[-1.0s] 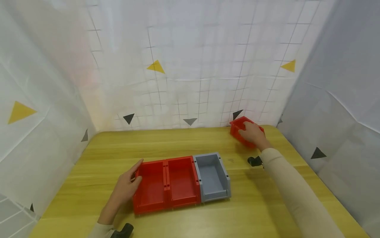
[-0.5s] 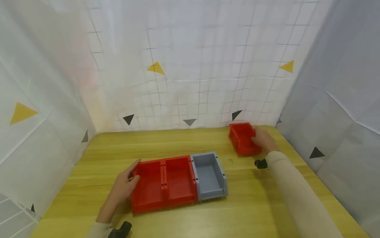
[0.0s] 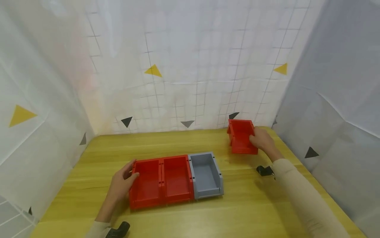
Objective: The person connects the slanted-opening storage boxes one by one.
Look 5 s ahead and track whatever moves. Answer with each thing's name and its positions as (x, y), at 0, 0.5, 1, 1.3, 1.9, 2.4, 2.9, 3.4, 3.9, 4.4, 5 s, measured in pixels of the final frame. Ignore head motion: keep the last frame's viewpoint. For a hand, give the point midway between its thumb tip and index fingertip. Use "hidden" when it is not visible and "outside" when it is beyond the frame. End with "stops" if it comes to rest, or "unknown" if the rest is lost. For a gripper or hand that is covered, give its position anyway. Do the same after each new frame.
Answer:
red slanted-opening storage box: (242, 137) (243, 142) (239, 154) (237, 158) (235, 162) (235, 163) (234, 165) (234, 166) stops
right hand: (256, 136) (257, 138) (253, 148) (251, 153) (248, 157) (248, 159) (248, 160) (249, 162) stops

